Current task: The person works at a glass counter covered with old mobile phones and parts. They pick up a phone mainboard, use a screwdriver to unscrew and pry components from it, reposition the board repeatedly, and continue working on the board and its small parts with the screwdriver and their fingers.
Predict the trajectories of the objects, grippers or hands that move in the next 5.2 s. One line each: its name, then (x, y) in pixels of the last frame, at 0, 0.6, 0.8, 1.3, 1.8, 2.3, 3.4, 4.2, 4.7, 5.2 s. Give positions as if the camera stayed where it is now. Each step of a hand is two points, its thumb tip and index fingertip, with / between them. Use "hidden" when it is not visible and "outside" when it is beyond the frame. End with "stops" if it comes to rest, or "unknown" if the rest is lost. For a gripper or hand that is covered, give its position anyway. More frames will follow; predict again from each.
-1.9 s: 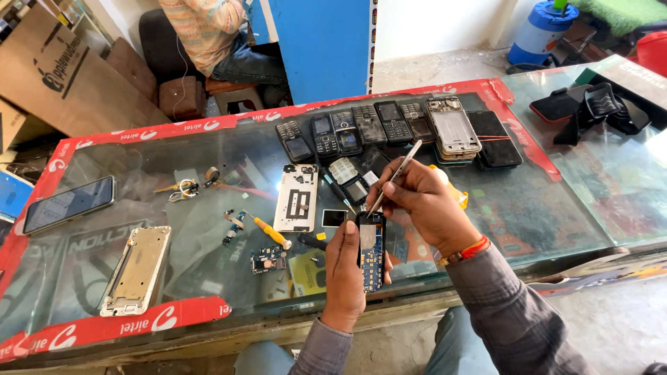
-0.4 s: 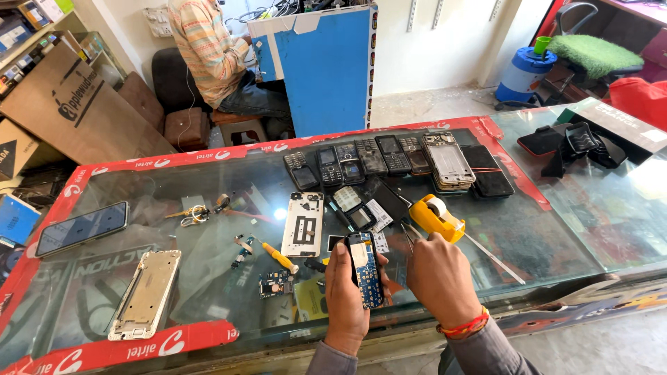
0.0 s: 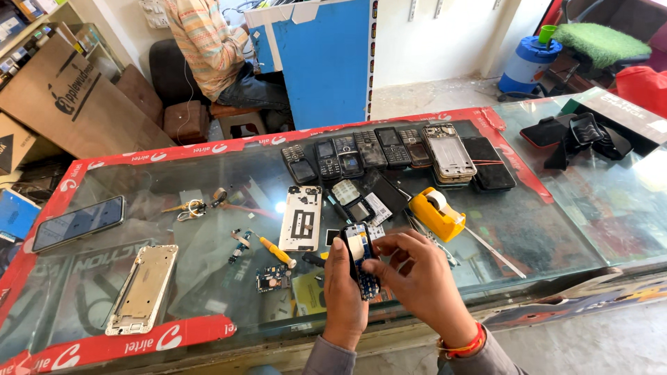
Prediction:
blue phone mainboard: (362, 260) (393, 252) (408, 252) (379, 266) (386, 265) (371, 265) (376, 262) (372, 261) (372, 261) (364, 254)
black phone housing frame: (360, 260) (359, 256) (352, 259) (222, 292) (218, 283) (218, 291) stops
black and teal screwdriver: (337, 206) (337, 206) (337, 206) (337, 206) (337, 206) (337, 206) (353, 183) (415, 257) (414, 245) (387, 265)
left hand: (335, 244)/(362, 240) (335, 241)/(355, 223) (322, 244)/(351, 241) (221, 274)/(208, 265) (233, 284)/(193, 274) (360, 310)/(348, 283) (392, 297)/(379, 275) (356, 281)/(346, 252) (335, 270)/(320, 239) (349, 264)/(334, 238)
right hand: (372, 265)/(380, 243) (397, 244)/(396, 238) (412, 250)/(410, 235) (393, 272)/(384, 249) (399, 272)/(391, 252) (386, 267)/(375, 250) (356, 179)/(357, 185) (397, 253)/(389, 239) (401, 243)/(390, 233) (369, 274)/(375, 250)

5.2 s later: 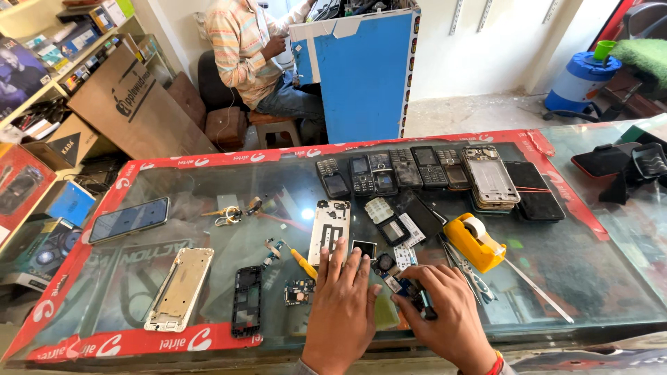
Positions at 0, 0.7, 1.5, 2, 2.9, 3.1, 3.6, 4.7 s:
black and teal screwdriver: (419, 295) (431, 298) (452, 292) stops
left hand: (377, 286)/(363, 257) (379, 302)/(375, 267) (388, 313)/(388, 281) stops
right hand: (397, 299)/(405, 274) (413, 286)/(411, 266) (438, 281)/(431, 263) stops

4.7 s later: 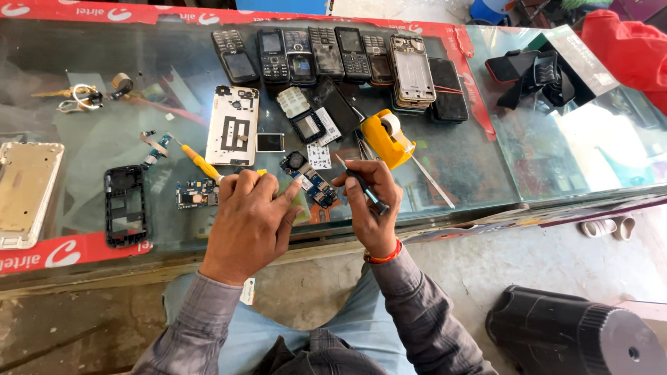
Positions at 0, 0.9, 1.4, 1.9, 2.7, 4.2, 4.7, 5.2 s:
black and teal screwdriver: (364, 187) (362, 186) (366, 186) (370, 184) (369, 191) (356, 180) (351, 179) (351, 177)
left hand: (297, 209)/(300, 183) (298, 211)/(300, 186) (299, 209)/(300, 185) (299, 211)/(298, 180) (317, 231)/(309, 196) stops
right hand: (351, 177)/(348, 165) (350, 177)/(347, 165) (353, 176)/(346, 166) (352, 176)/(346, 167) (348, 189)/(345, 183) (335, 181)/(333, 177) (326, 179)/(326, 172) (329, 174)/(327, 170)

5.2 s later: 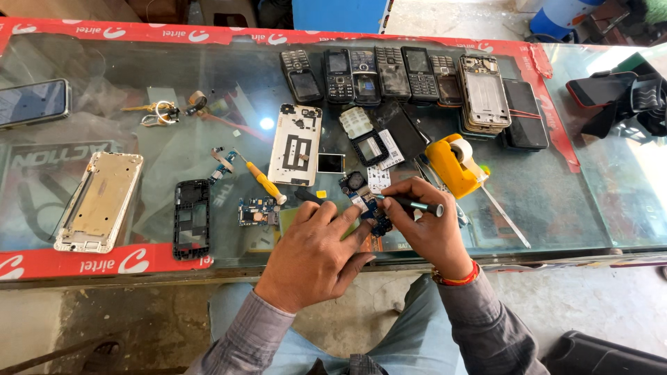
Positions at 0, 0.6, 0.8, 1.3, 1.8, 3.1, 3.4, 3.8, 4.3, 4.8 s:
blue phone mainboard: (366, 202) (364, 204) (365, 202) (368, 196) (363, 206) (399, 215) (398, 206) (375, 212) (363, 203) (361, 204)
black and teal screwdriver: (411, 203) (411, 218) (399, 220) (413, 217) (411, 215) (445, 230) (453, 235) (434, 239) (435, 226) (420, 222)
left hand: (370, 256)/(365, 223) (348, 229)/(349, 207) (342, 225)/(342, 205) (334, 215)/(332, 197) (346, 223)/(345, 199) (341, 217)/(337, 182) (365, 221)/(355, 177) (366, 217)/(347, 166) (361, 209)/(339, 162) (357, 207)/(338, 160)
right hand: (386, 199)/(385, 194) (386, 215)/(389, 205) (366, 233)/(382, 207) (393, 213)/(394, 204) (386, 215)/(392, 202) (426, 239)/(424, 211) (428, 221)/(414, 208) (404, 217)/(394, 216) (426, 214)/(418, 190) (404, 214)/(395, 200)

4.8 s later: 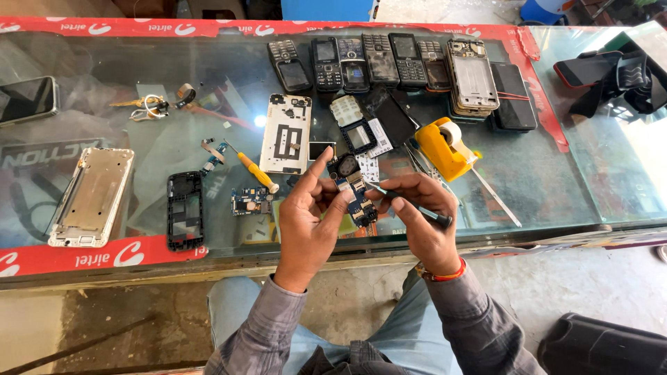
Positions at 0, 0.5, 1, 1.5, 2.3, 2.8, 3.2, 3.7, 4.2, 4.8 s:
black and teal screwdriver: (412, 206) (400, 207) (396, 210) (424, 207) (419, 172) (395, 188) stops
left hand: (350, 194)/(329, 148) (350, 194)/(333, 148) (349, 194)/(333, 148) (348, 195)/(329, 148) (349, 194)/(342, 162) (350, 194)/(344, 163) stops
right hand: (396, 199)/(387, 185) (378, 202)/(376, 187) (377, 204)/(375, 186) (412, 194)/(395, 180) (400, 168)/(387, 156) (374, 187)/(372, 172) stops

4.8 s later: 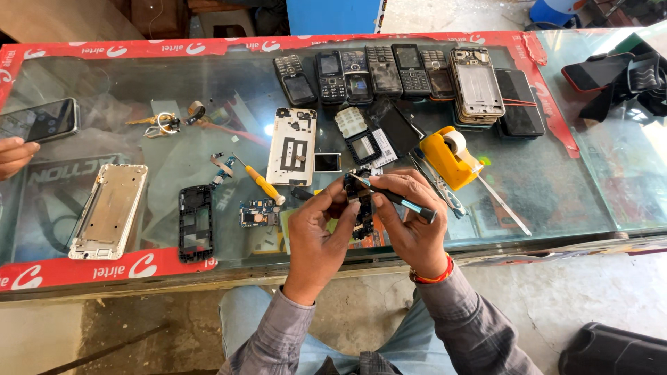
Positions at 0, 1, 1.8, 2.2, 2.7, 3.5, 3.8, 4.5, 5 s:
black and teal screwdriver: (397, 199) (399, 201) (400, 200) (401, 200) (401, 201) (410, 197) (407, 197) (417, 197) (415, 195)
left hand: (357, 206)/(354, 176) (357, 206)/(352, 176) (357, 206)/(352, 176) (356, 206)/(352, 175) (356, 205)/(353, 177) (354, 206)/(349, 178) (354, 207)/(351, 181) (351, 204)/(336, 171) (352, 203)/(333, 164)
right hand: (374, 197)/(376, 181) (376, 197)/(378, 182) (376, 196)/(382, 180) (377, 195)/(382, 180) (378, 195)/(382, 180) (389, 190)/(390, 177) (385, 189)/(388, 175) (398, 194)/(394, 186) (397, 191)/(389, 187)

